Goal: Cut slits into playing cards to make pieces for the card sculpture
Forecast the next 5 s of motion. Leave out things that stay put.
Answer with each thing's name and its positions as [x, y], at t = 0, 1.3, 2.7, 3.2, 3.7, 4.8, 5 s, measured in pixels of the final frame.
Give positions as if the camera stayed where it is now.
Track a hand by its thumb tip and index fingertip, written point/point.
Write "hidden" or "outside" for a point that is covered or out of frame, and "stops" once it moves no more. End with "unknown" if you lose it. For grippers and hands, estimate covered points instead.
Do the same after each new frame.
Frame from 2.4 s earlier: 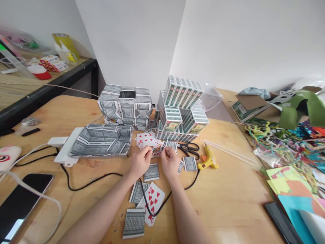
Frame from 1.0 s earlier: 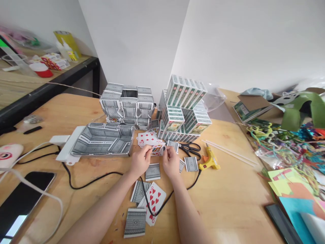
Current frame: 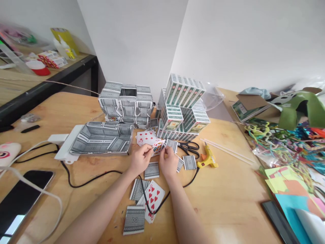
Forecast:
left hand: [152, 150]/[151, 154] [149, 148]/[149, 149] [150, 148]/[149, 149] [152, 147]/[150, 149] [153, 149]/[150, 151] [151, 148]/[153, 147] [150, 148]/[153, 144]
right hand: [164, 150]/[163, 150] [161, 150]/[159, 151] [161, 150]/[159, 151] [170, 147]/[166, 151] [164, 148]/[159, 152] [162, 150]/[159, 156] [161, 150]/[157, 153]

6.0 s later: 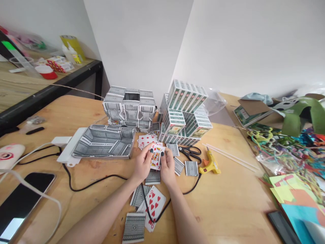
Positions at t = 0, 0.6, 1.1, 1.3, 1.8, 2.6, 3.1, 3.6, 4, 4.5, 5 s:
red face playing card: [157, 157] [156, 159] [157, 159] [157, 159] [156, 160] [156, 164] [154, 164] [153, 160] [151, 161] stops
left hand: [152, 152]/[153, 144] [152, 153]/[154, 146] [154, 153]/[156, 150] [153, 153]/[156, 149] [152, 153]/[155, 151] [151, 156]/[156, 157] [152, 155]/[157, 156] [153, 151]/[155, 151] [152, 150]/[155, 151] [155, 155]/[159, 152] [154, 151]/[154, 157]
right hand: [163, 154]/[161, 148] [162, 154]/[161, 153] [163, 155]/[163, 153] [164, 155]/[163, 154] [162, 155]/[161, 154] [163, 156]/[162, 155] [160, 154]/[160, 155] [157, 154]/[158, 154] [158, 155]/[158, 156] [157, 158]/[156, 157] [157, 161]/[152, 156]

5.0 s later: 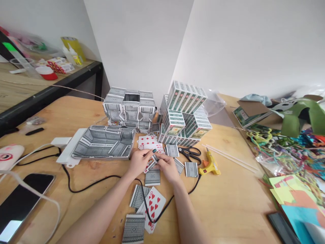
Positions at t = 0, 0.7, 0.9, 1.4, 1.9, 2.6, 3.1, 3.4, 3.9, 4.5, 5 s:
red face playing card: [150, 163] [151, 163] [150, 163] [152, 159] [152, 162] [155, 151] [155, 153] [155, 155] [154, 155] stops
left hand: [153, 152]/[154, 158] [154, 152]/[154, 157] [153, 151]/[154, 156] [153, 152]/[155, 152] [152, 152]/[153, 157] [156, 156]/[154, 147] [154, 156]/[153, 156] [154, 158]/[153, 161] [150, 150]/[151, 147] [148, 149]/[148, 149] [147, 152]/[148, 154]
right hand: [157, 161]/[152, 157] [157, 158]/[151, 156] [156, 159]/[151, 155] [156, 156]/[154, 155] [156, 157]/[154, 161] [162, 155]/[163, 157] [160, 156]/[160, 161] [161, 156]/[159, 151] [161, 153]/[159, 149] [160, 154]/[158, 153] [159, 155]/[157, 156]

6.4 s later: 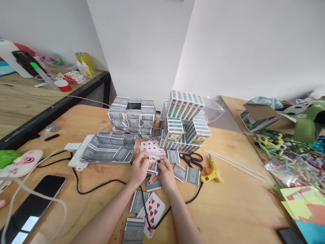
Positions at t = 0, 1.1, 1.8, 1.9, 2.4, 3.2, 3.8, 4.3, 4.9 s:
red face playing card: [153, 165] [152, 166] [158, 159] [158, 158] [155, 163] [154, 165] [157, 161] [158, 160] [158, 156]
left hand: [147, 160]/[151, 160] [149, 161]/[151, 162] [151, 157]/[151, 159] [152, 157]/[152, 160] [153, 158]/[153, 161] [153, 159]/[154, 161] [155, 161]/[151, 167] [155, 160]/[152, 166] [153, 160]/[157, 160]
right hand: [158, 162]/[156, 160] [158, 162]/[158, 162] [159, 164]/[156, 165] [159, 165]/[157, 164] [157, 161]/[155, 163] [156, 162]/[152, 163] [154, 165]/[151, 169] [154, 168]/[149, 168] [164, 162]/[159, 160]

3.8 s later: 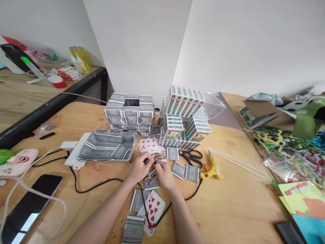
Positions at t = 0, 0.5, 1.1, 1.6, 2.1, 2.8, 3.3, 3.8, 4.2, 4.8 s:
red face playing card: [156, 159] [157, 158] [157, 154] stops
left hand: [154, 159]/[151, 165] [154, 158]/[151, 164] [152, 158]/[156, 158] [153, 159]/[156, 160] [154, 160]/[155, 161] [153, 162]/[158, 160] [152, 161]/[154, 162] [150, 161]/[152, 162] [152, 162]/[152, 165] [154, 161]/[154, 162]
right hand: [153, 162]/[150, 167] [153, 165]/[148, 166] [163, 160]/[158, 158] [161, 161]/[158, 160] [161, 161]/[158, 160] [164, 160]/[159, 159] [159, 162]/[157, 162] stops

